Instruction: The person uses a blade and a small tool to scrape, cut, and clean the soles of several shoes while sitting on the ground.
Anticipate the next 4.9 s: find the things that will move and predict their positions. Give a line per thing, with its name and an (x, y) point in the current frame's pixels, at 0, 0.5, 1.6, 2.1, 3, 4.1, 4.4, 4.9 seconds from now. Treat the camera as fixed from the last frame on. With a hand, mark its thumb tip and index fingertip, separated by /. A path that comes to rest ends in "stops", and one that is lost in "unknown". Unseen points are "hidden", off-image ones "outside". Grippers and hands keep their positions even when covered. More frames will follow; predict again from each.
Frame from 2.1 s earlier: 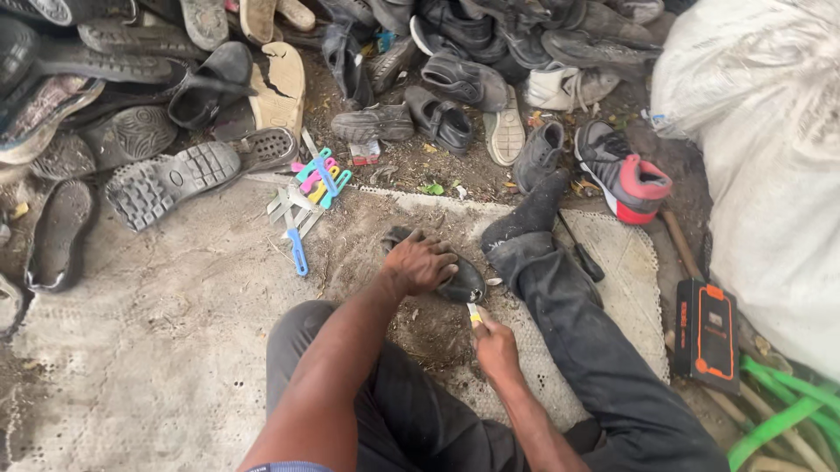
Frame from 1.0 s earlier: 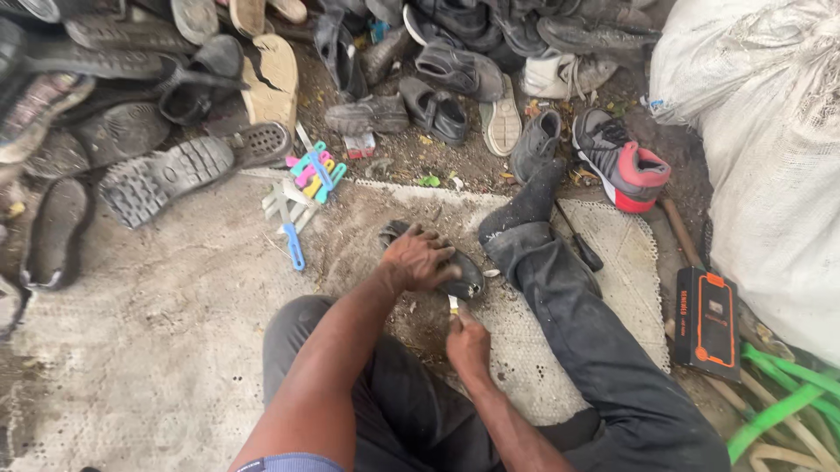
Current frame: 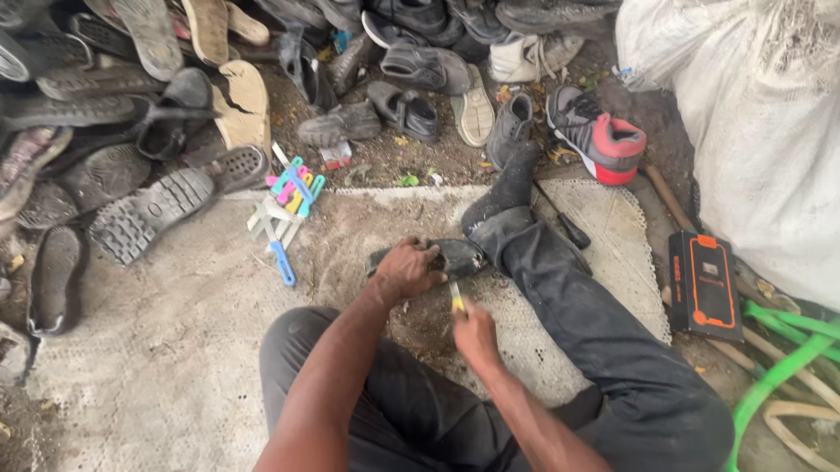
yellow-handled knife: (457, 302) (445, 308) (445, 309) (448, 304) (432, 326) (438, 315) (437, 336) (443, 328)
left hand: (448, 282)/(433, 250) (449, 279)/(434, 251) (438, 315)/(423, 251) (446, 293)/(422, 264) (436, 277)/(426, 272) (441, 267)/(427, 238) (444, 264)/(430, 239) (438, 241)/(418, 222)
right hand: (457, 307)/(455, 300) (445, 316)/(439, 321) (447, 317)/(440, 311) (449, 308)/(446, 302) (429, 323)/(431, 322) (441, 324)/(438, 323) (440, 344)/(435, 341) (446, 336)/(444, 326)

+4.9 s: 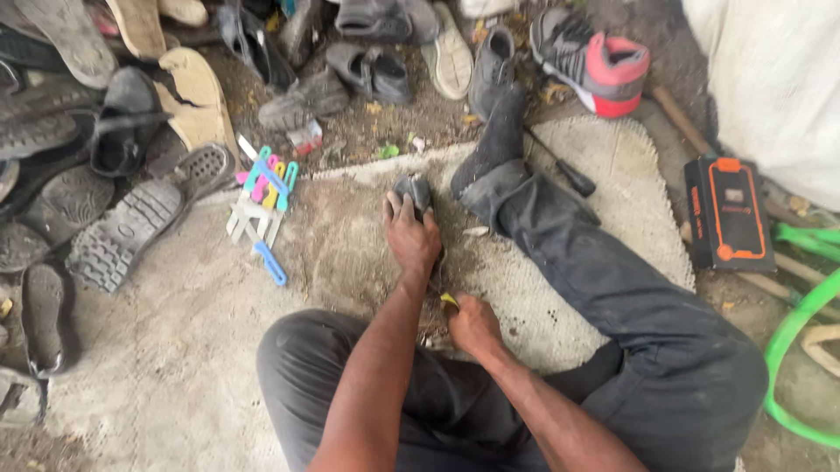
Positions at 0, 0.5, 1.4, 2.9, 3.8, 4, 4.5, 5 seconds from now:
yellow-handled knife: (446, 299) (453, 285) (446, 300) (482, 284) (478, 253) (491, 248) (482, 259) (484, 285)
small worn black shoe: (419, 228) (422, 229) (427, 229) (423, 227) (413, 241) (435, 258) (425, 256) (421, 259)
left hand: (428, 207)/(404, 190) (431, 213)/(424, 174) (427, 202)/(421, 168) (446, 218)/(433, 213) (430, 210)/(412, 209) (437, 226)/(427, 223) (463, 223)/(442, 218) (465, 230)/(440, 222)
right hand: (449, 306)/(448, 296) (460, 297)/(456, 280) (445, 307)/(440, 312) (480, 293)/(480, 284) (477, 260)/(475, 249) (488, 252)/(484, 241) (484, 267)/(484, 256) (482, 290)/(484, 279)

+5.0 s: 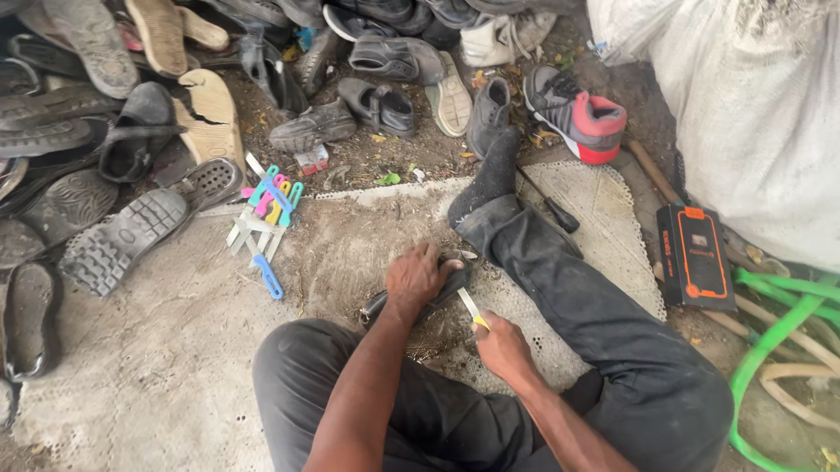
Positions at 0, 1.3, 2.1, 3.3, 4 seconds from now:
yellow-handled knife: (476, 316) (470, 314) (467, 295) (458, 301) (464, 324)
left hand: (461, 262)/(437, 254) (455, 248)/(428, 244) (451, 250)/(430, 234) (452, 240)/(434, 231) (455, 243)/(440, 232)
right hand: (475, 321)/(476, 310) (465, 323)/(469, 316) (465, 304)/(466, 293) (459, 312)/(462, 299) (464, 335)/(466, 319)

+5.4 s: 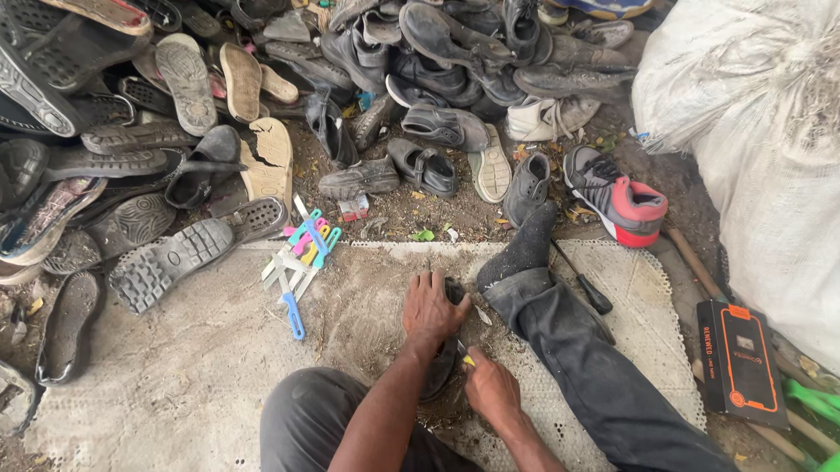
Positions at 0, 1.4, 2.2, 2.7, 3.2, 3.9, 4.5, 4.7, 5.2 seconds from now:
yellow-handled knife: (467, 358) (472, 411) (461, 378) (460, 406) (464, 381) (461, 392) (465, 371) (463, 374) (458, 391)
left hand: (471, 299)/(443, 274) (471, 299)/(444, 281) (452, 312)/(424, 266) (454, 305)/(429, 263) (456, 306)/(427, 265) (458, 299)/(429, 267) (458, 306)/(433, 269) stops
right hand: (470, 367)/(470, 353) (469, 419)/(467, 419) (462, 379)/(466, 391) (462, 409)/(463, 412) (461, 382)/(465, 376) (461, 387)/(464, 385) (463, 373)/(470, 378) (464, 381)/(468, 377) (454, 395)/(460, 401)

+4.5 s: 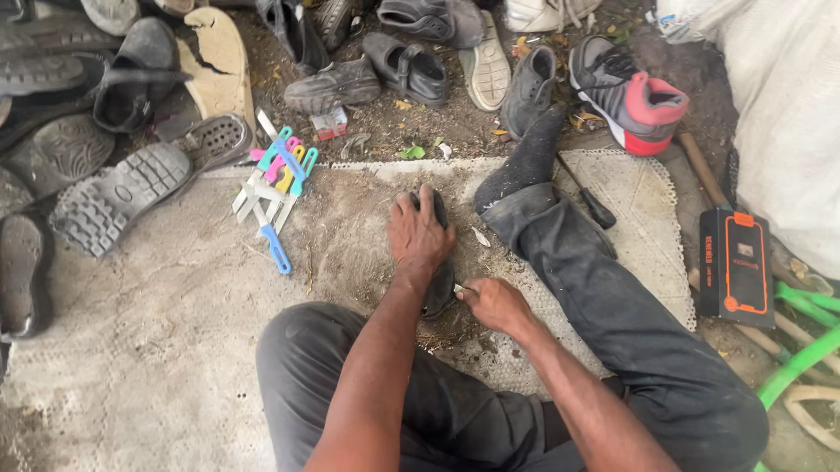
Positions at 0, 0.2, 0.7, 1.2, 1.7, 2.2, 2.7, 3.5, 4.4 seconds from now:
yellow-handled knife: (462, 290) (460, 292) (456, 309) (468, 301) (467, 293) (461, 299) (459, 311) (448, 320) (481, 309)
small worn black shoe: (433, 256) (434, 253) (435, 255) (425, 258) (419, 259) (419, 256) (428, 255) (433, 259) (401, 269)
left hand: (454, 225)/(426, 186) (455, 227)/(429, 185) (454, 224)/(427, 184) (438, 215)/(393, 185) (440, 225)/(421, 211) (438, 222)/(426, 208) (444, 221)/(430, 208) (444, 220)/(431, 213) (380, 231)/(376, 221)
right hand: (460, 292)/(466, 296) (461, 300)/(464, 295) (453, 314)/(458, 318) (471, 306)/(477, 309) (469, 296)/(476, 307) (459, 304)/(469, 307) (455, 321)/(463, 325) (445, 324)/(448, 329) (478, 311)/(484, 299)

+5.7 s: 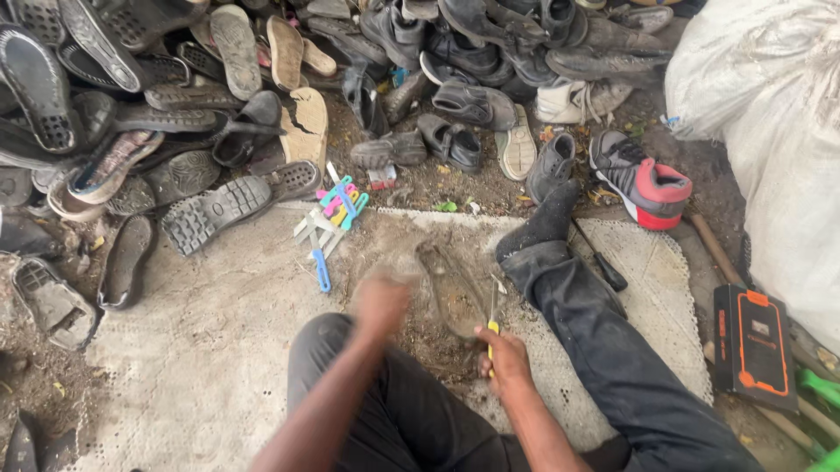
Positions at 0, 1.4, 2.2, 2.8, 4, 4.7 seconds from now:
yellow-handled knife: (493, 325) (481, 316) (486, 342) (488, 320) (474, 293) (474, 314)
dusty brown detached sole: (451, 288) (104, 131) hidden hidden hidden hidden
black strap shoe: (248, 128) (248, 128) (263, 108) (439, 247) (462, 266) (465, 266)
left hand: (400, 288)/(397, 288) (99, 177)/(104, 172) (275, 146)/(267, 141) (438, 268)/(441, 258) (463, 282)/(453, 287) (458, 283)/(456, 286)
right hand: (480, 331)/(479, 335) (471, 324)/(470, 325) (483, 347)/(492, 336) (484, 328)/(493, 319) (482, 301)/(482, 298) (480, 332)/(484, 317)

